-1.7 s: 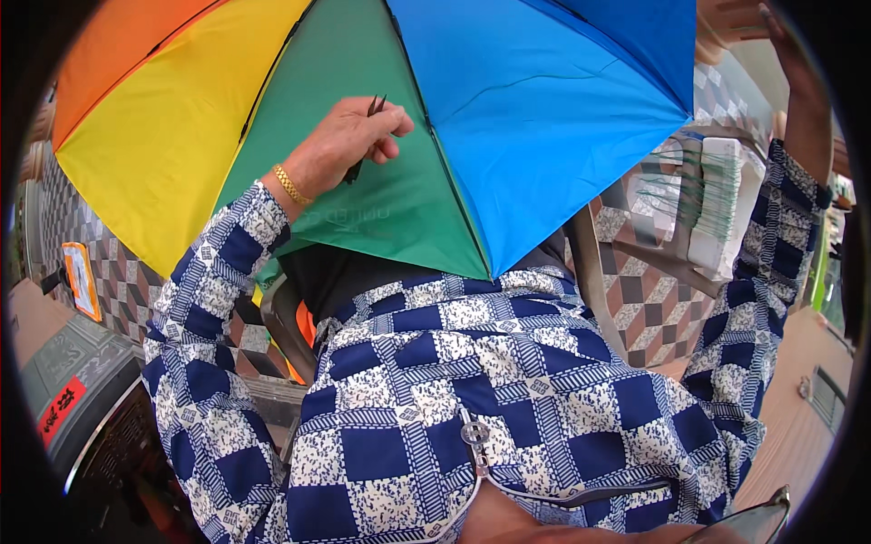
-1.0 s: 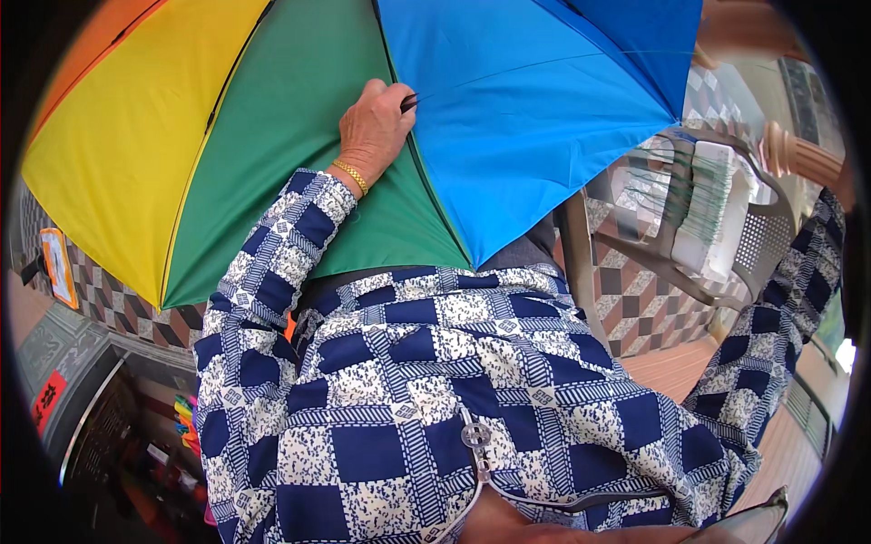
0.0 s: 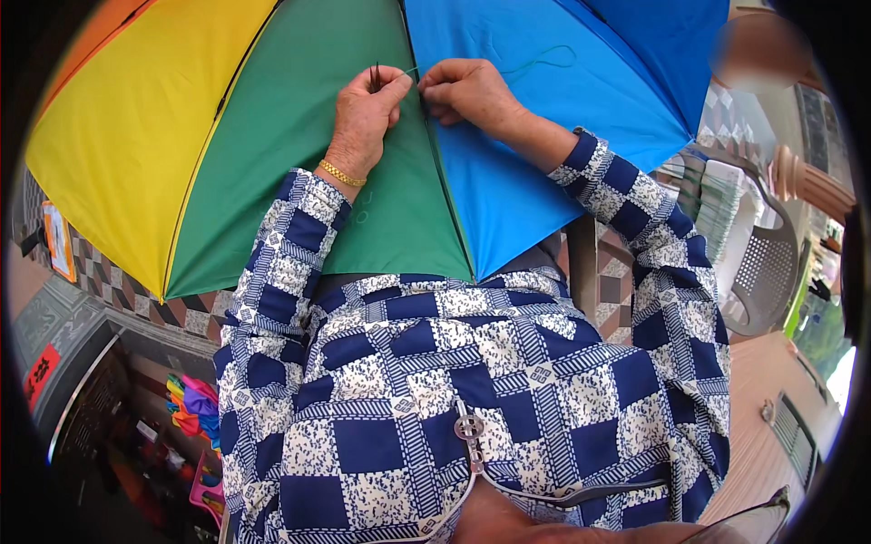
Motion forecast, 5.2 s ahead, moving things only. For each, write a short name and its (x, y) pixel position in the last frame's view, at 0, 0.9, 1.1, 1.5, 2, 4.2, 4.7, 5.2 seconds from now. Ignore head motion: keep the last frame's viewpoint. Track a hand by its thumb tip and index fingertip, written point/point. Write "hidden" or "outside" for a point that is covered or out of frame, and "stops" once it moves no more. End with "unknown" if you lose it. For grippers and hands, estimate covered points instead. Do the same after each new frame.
rainbow umbrella: (406, 54) (371, 70) (377, 67) (355, 55) (370, 57) (393, 69) (396, 76) (413, 48)
black thread snips: (374, 82) (372, 97) (371, 99) (370, 101) (391, 115) (398, 108) (404, 115) (422, 106)
needle with green thread: (415, 75) (572, 80) (588, 71) (575, 60) hidden hidden hidden (487, 96)
left hand: (408, 78)/(406, 82) (382, 99)/(373, 108) (389, 103)/(376, 110) (378, 99)/(367, 94) (400, 118)/(394, 108) (401, 119)/(388, 107) (398, 121)/(388, 119) (413, 113)/(401, 108)
right hand: (427, 95)/(422, 93) (751, 89)/(743, 80) (777, 99)/(773, 91) (791, 89)/(789, 85) unknown

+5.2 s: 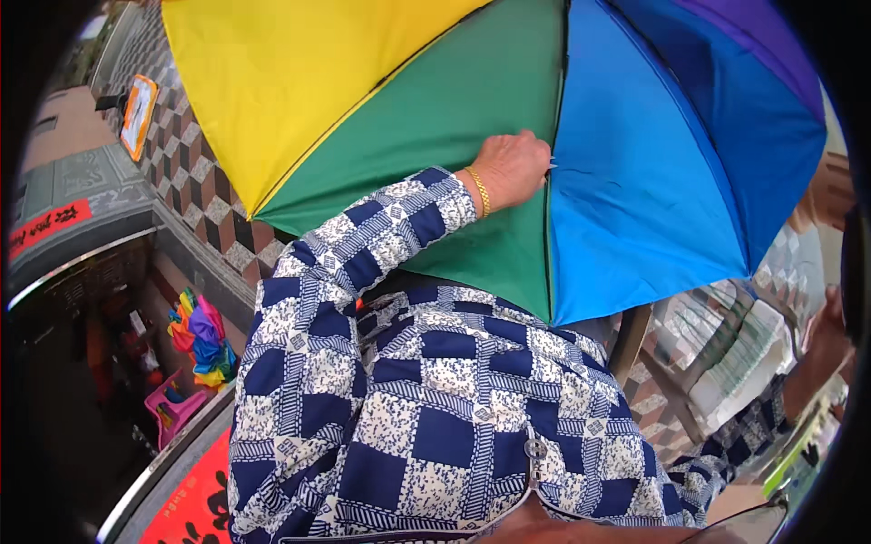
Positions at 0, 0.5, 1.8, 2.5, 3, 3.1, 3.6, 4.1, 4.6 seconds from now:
rainbow umbrella: (558, 109) (592, 61) (577, 51) (576, 57) (571, 74) (560, 79) (564, 88) stops
black thread snips: (548, 166) (432, 99) (364, 150) (349, 151) (435, 93) (453, 83) (534, 46) (538, 58) (534, 64)
needle with green thread: (606, 177) (664, 165) hidden hidden (514, 109) (510, 118) (617, 58) (571, 52) (554, 54)
left hand: (539, 170)/(529, 160) (446, 98)/(432, 93) (371, 128)/(377, 130) (366, 134)/(365, 138) (347, 138)/(348, 149) (321, 128)/(321, 134) (554, 28)/(556, 42) (553, 47)/(555, 53) (550, 53)/(550, 57)

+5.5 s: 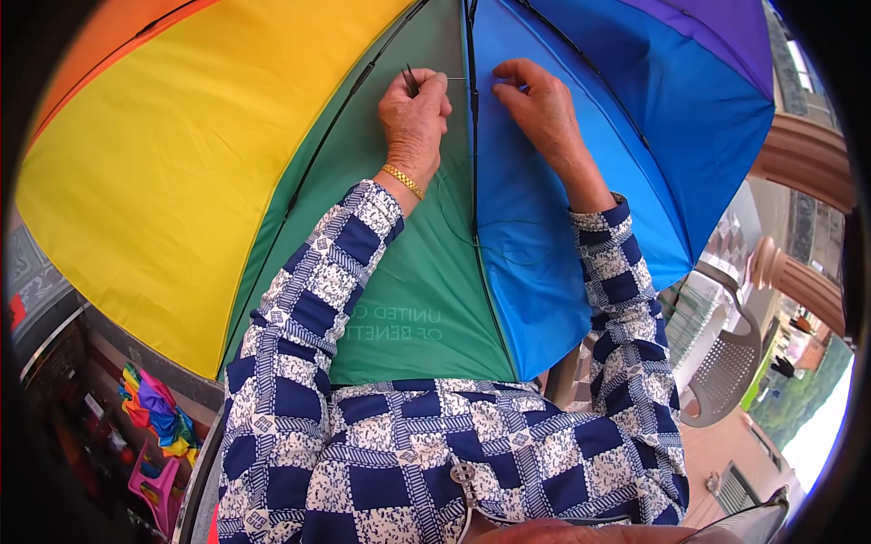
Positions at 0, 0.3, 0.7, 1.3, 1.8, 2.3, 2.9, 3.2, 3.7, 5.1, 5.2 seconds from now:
black thread snips: (412, 88) (421, 88) (410, 92) (398, 99) (418, 87) (431, 90) (425, 77) (442, 66) (417, 76) (437, 70) (430, 73)
needle with green thread: (456, 79) (460, 83) (525, 75) (597, 107) (560, 89) (498, 81) (471, 72) (479, 72) (466, 71) (498, 78) (508, 80)
left hand: (443, 76)/(439, 82) (455, 79)/(450, 85) (439, 84)/(437, 89) (425, 93)/(425, 97) (449, 79)/(448, 83) (462, 74)/(460, 77) (457, 70)/(456, 73) (470, 71)/(465, 76) (450, 65)/(447, 72) (470, 72)/(464, 78) (466, 73)/(460, 78)
right hand: (500, 88)/(500, 75) (496, 88)/(495, 74) (559, 74)/(555, 75) (812, 243)/(807, 252) (613, 79)/(601, 67) (511, 87)/(509, 80) (492, 73)/(487, 67) (490, 79)/(488, 70) (509, 103)/(511, 96) (524, 74)/(519, 73) (541, 78)/(537, 76)

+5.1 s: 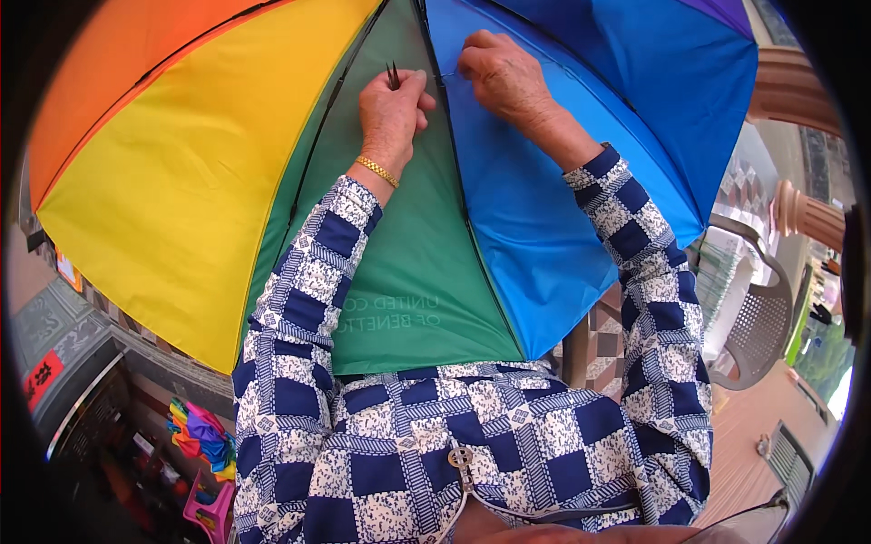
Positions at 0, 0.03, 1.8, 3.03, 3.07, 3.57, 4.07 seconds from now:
black thread snips: (395, 82) (390, 86) (386, 109) (388, 108) (388, 108) (393, 92) (429, 84)
needle with green thread: (452, 75) (462, 75) (433, 86) (442, 84) (444, 84) (443, 84) (465, 73)
left hand: (423, 76)/(421, 82) (420, 77)/(418, 83) (411, 88)/(410, 93) unknown
right hand: (474, 65)/(469, 65) (490, 64)/(486, 64) (454, 109)/(454, 105) (457, 92)/(459, 87) (459, 89)/(461, 86) (470, 93)/(462, 86) (473, 82)/(466, 72)

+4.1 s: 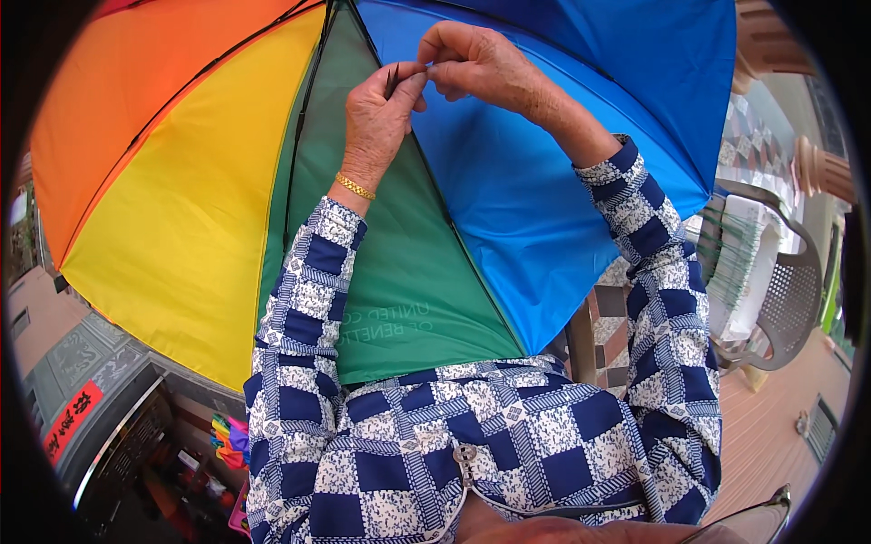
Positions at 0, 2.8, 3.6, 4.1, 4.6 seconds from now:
rainbow umbrella: (416, 147) (418, 145) (434, 153) stops
black thread snips: (391, 86) (394, 70) (357, 91) (382, 81) (394, 88)
needle with green thread: (425, 67) hidden (459, 77) (480, 81) (506, 86)
left hand: (424, 74)/(427, 71) (398, 74)/(393, 67) (389, 73)/(385, 77) (412, 92)/(389, 96) (411, 92)/(404, 91)

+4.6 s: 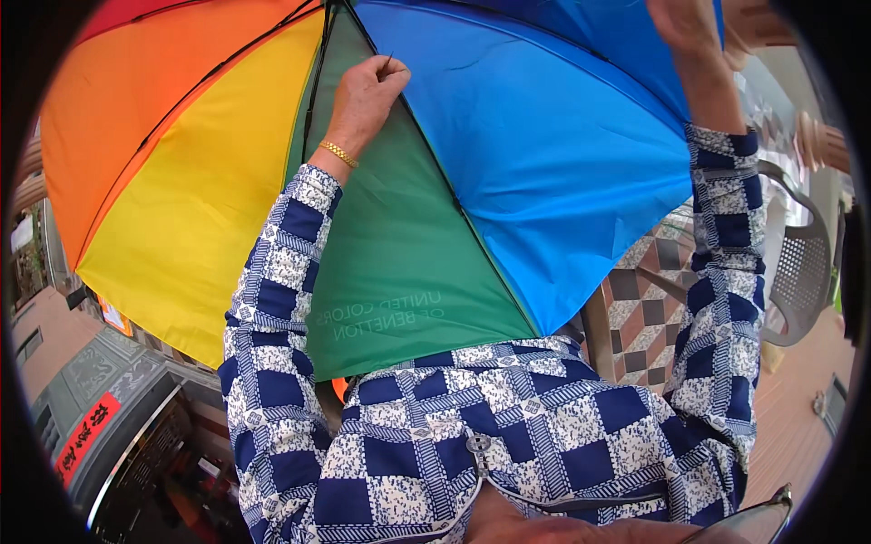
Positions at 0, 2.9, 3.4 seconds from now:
rainbow umbrella: (419, 133) (407, 136) (409, 164)
black thread snips: (381, 72) (316, 51) hidden
needle with green thread: (483, 54) hidden (596, 191)
left hand: (397, 74)/(391, 75) (354, 39)/(342, 48) outside
right hand: outside (772, 149)/(753, 131) (561, 297)/(560, 293)

